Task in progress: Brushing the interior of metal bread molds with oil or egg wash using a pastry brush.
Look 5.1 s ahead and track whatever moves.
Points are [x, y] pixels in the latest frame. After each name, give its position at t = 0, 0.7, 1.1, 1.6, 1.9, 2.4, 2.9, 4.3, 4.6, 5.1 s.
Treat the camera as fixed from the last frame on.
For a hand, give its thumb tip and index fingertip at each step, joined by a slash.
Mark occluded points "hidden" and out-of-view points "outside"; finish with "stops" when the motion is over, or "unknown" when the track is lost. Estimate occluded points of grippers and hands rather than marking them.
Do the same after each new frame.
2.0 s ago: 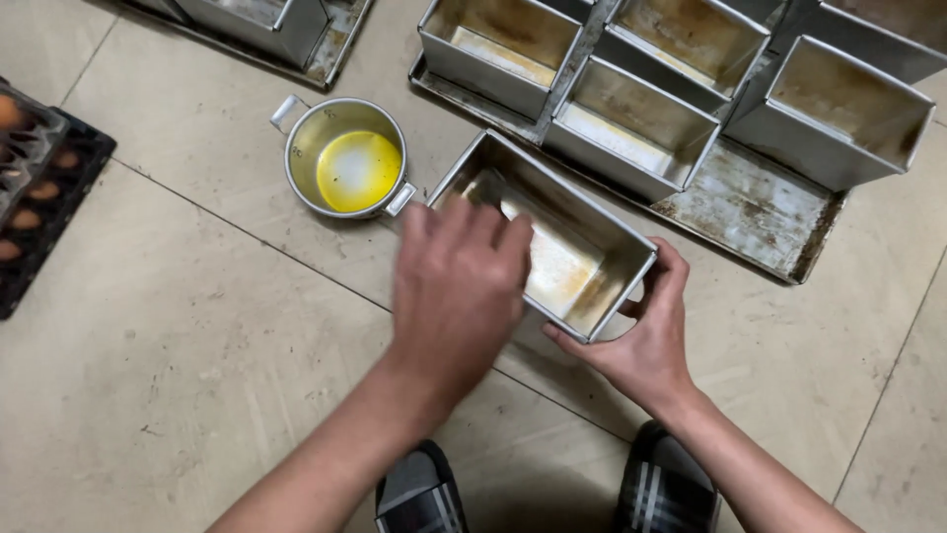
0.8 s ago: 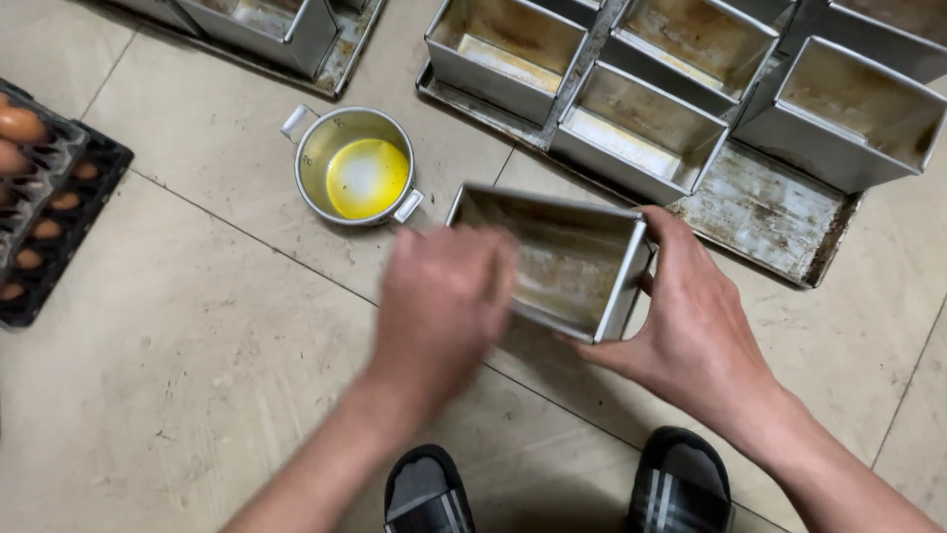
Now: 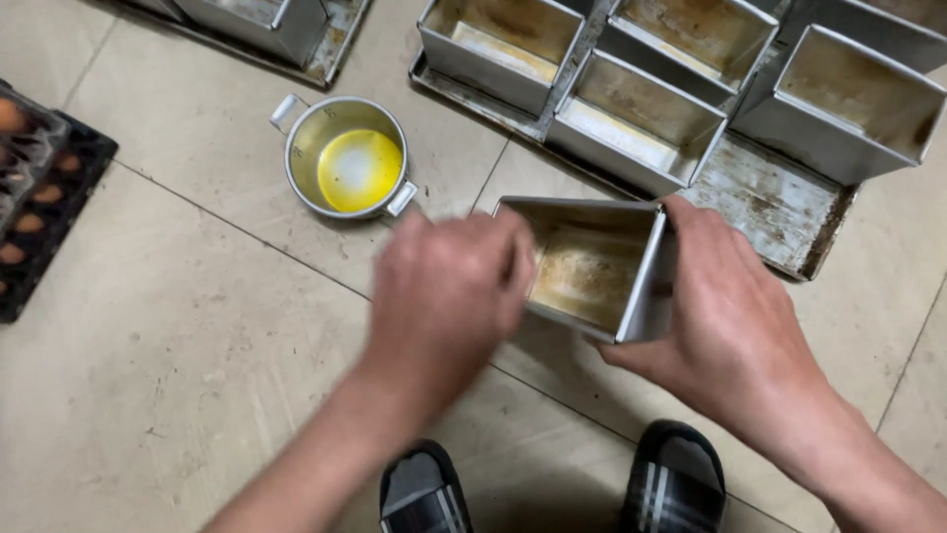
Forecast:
rectangular metal bread mold: [580, 269] [564, 280] [564, 266] [570, 254] [584, 204] [636, 123] [703, 121] [617, 136] [614, 142] [611, 177]
wooden-handled pastry brush: hidden hidden hidden [548, 282] [506, 236] [655, 248] [715, 305] [652, 266] [657, 288] [318, 155]
left hand: [514, 230]/[518, 255] [505, 242]/[506, 258] [545, 273]/[532, 279] [538, 273]/[526, 279] [532, 211]/[535, 209] [639, 283]/[670, 236] [681, 374]/[723, 324] [630, 267]/[647, 265] [664, 290]/[665, 276] [305, 138]/[312, 136]
right hand: [614, 343]/[668, 192] [602, 357]/[634, 210] [599, 345]/[634, 200] [609, 335]/[637, 182] [621, 279]/[671, 150] [658, 241]/[777, 229] [789, 262]/[827, 223] [695, 239]/[772, 219] [705, 247]/[765, 231] [610, 273]/[718, 188]

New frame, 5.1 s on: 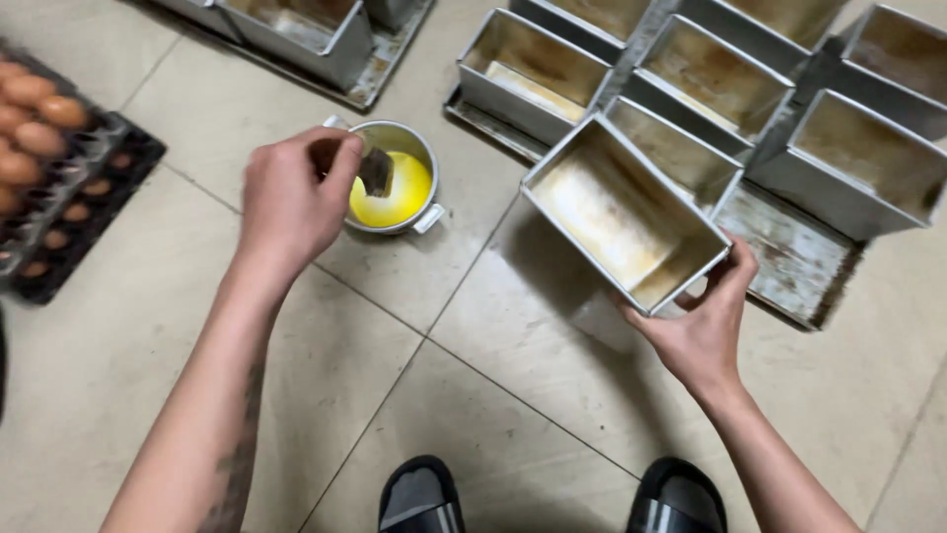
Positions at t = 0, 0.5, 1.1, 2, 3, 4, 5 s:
rectangular metal bread mold: [624, 215] [595, 244] [576, 245] [562, 250] [585, 236] [591, 233] [560, 235]
wooden-handled pastry brush: [365, 164] [383, 133] [446, 206] [601, 324] [573, 303] [520, 275] [606, 279]
left hand: [357, 148]/[362, 147] [380, 116]/[382, 115] [458, 213]/[480, 199] [600, 384]/[593, 367] [560, 356]/[579, 336] [522, 326]/[512, 312] [587, 323]/[576, 317]
right hand: [617, 303]/[722, 233] [605, 321]/[688, 253] [616, 317]/[667, 212] [597, 320]/[656, 240] [629, 301]/[689, 224] [636, 295]/[691, 216] [589, 325]/[666, 237]

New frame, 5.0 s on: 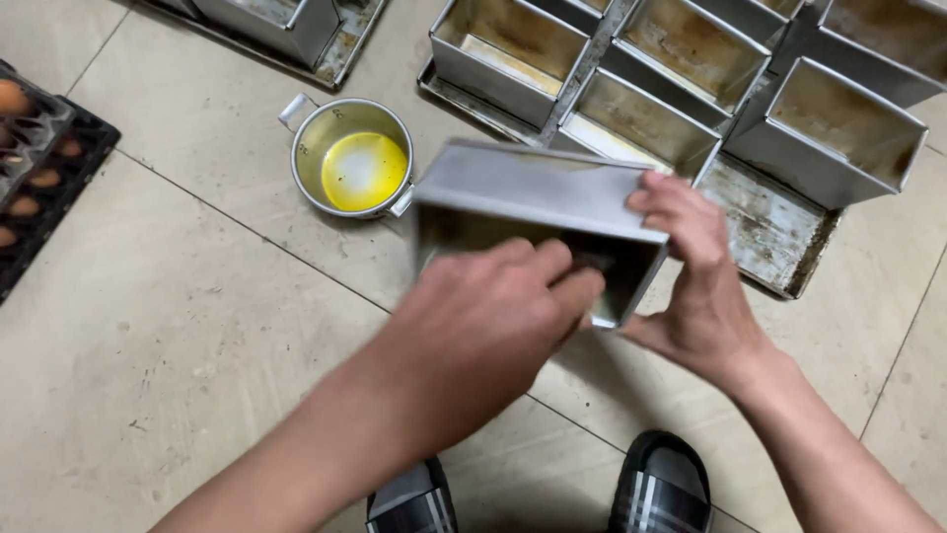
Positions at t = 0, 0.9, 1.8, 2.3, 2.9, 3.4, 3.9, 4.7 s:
rectangular metal bread mold: [540, 219] [531, 308] [532, 307] [538, 374] [555, 385] [556, 373] [569, 372] [589, 372]
wooden-handled pastry brush: [586, 268] [370, 154] [380, 160] [534, 270] [534, 300] [521, 253] [529, 264] [532, 292]
left hand: [568, 314]/[556, 308] [366, 132]/[366, 144] [367, 150]/[387, 151] [571, 279]/[567, 298] [567, 307]/[547, 325] [565, 234]/[565, 251] [570, 254]/[569, 273] [571, 273]/[556, 302]
right hand: [574, 310]/[650, 218] [583, 356]/[610, 257] [587, 341]/[612, 254] [609, 373]/[578, 282] [627, 381]/[585, 285] [633, 382]/[598, 280] [653, 390]/[610, 276] [674, 385]/[623, 274]

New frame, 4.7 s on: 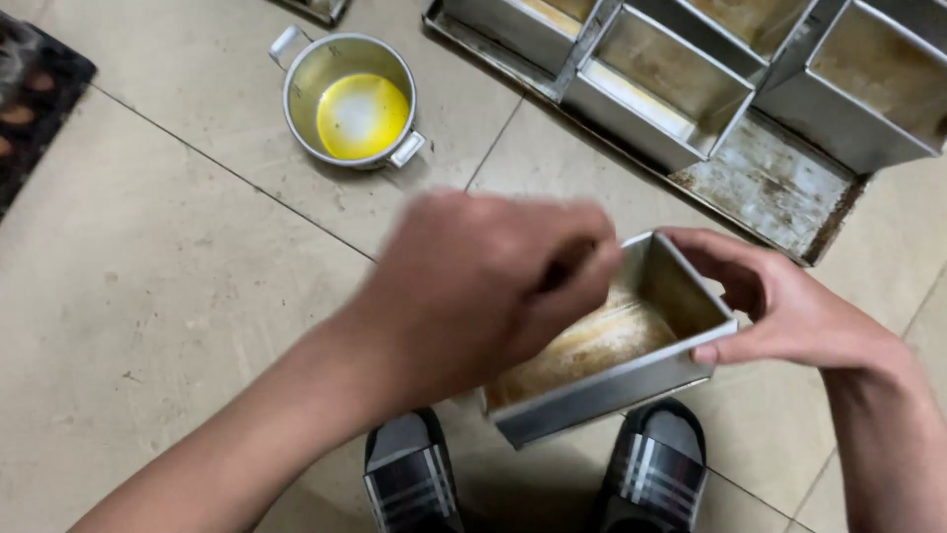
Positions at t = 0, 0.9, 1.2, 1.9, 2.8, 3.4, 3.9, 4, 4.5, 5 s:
rectangular metal bread mold: [607, 343] [654, 325] [647, 326] [616, 327] [627, 335] [829, 159] [835, 177] stops
rectangular metal bread mold: [864, 89] [864, 89] [864, 89] [864, 89] [864, 89] [864, 89] [882, 68] [880, 69] [912, 90] [589, 208]
wooden-handled pastry brush: [562, 269] [594, 363] [586, 373] [503, 244] [530, 190] [533, 216] [498, 193] [470, 160] [381, 75] [383, 86]
left hand: [611, 249]/[589, 281] [607, 351]/[590, 356] [591, 380]/[565, 387] [546, 240]/[534, 276] [536, 175]/[563, 177] [519, 215]/[526, 211] [467, 180]/[472, 178] [429, 148]/[435, 142] [375, 55]/[375, 60] [382, 75]/[390, 94]
right hand: [704, 366]/[652, 241] [742, 352]/[685, 230] [741, 356]/[683, 231] [729, 351]/[679, 226] [735, 367]/[699, 240] [857, 251]/[905, 151] [886, 166]/outside [886, 161]/outside [871, 216]/[913, 112] [633, 271]/[687, 180]

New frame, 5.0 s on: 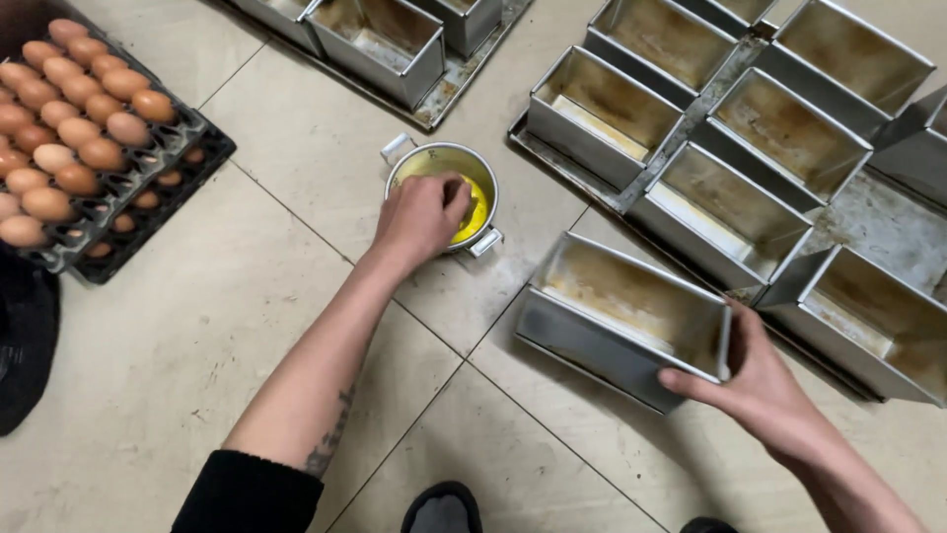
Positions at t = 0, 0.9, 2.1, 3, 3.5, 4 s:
rectangular metal bread mold: [627, 320] [583, 315] [594, 310] [592, 306] [603, 301] [602, 302]
wooden-handled pastry brush: [459, 198] [581, 311] [588, 317] [603, 371] hidden hidden
left hand: [461, 191]/[463, 205] [573, 295]/[587, 302] [607, 296]/[594, 315] [639, 365]/[620, 381] [562, 302]/[562, 302] [580, 288]/[578, 289]
right hand: [667, 385]/[719, 304] [601, 392]/[676, 310] [592, 406]/[684, 327] [611, 385]/[702, 315] [616, 390]/[711, 319] [602, 393]/[713, 320]

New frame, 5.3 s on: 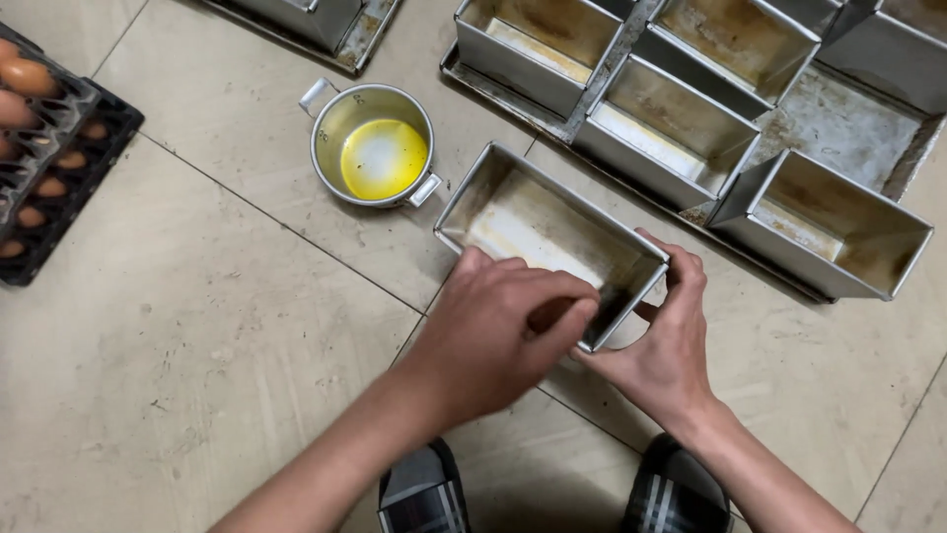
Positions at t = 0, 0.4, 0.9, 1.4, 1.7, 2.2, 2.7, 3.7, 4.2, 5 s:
rectangular metal bread mold: [550, 244] [554, 238] [540, 246] [571, 279] [569, 290] [578, 282] [575, 267] [576, 264] [570, 261] [705, 116]
wooden-handled pastry brush: [570, 311] [500, 252] [545, 282] [539, 299] [543, 292] [533, 281] [528, 283] [517, 287] [578, 309] [754, 371]
left hand: [589, 312]/[591, 313] [512, 218]/[511, 205] [564, 278]/[575, 286] [564, 272]/[563, 273] [560, 275]/[557, 279] [553, 256]/[556, 277] [544, 244]/[542, 260] [520, 277]/[503, 292] [512, 216]/[521, 204] [720, 438]/[777, 399]
right hand: [570, 331]/[663, 237] [565, 330]/[672, 239] [571, 344]/[660, 219] [608, 370]/[663, 207] [606, 383]/[650, 224] [614, 368]/[659, 208] [619, 351]/[653, 200] [616, 332]/[651, 200] [616, 349]/[671, 193] [813, 262]/[729, 196]

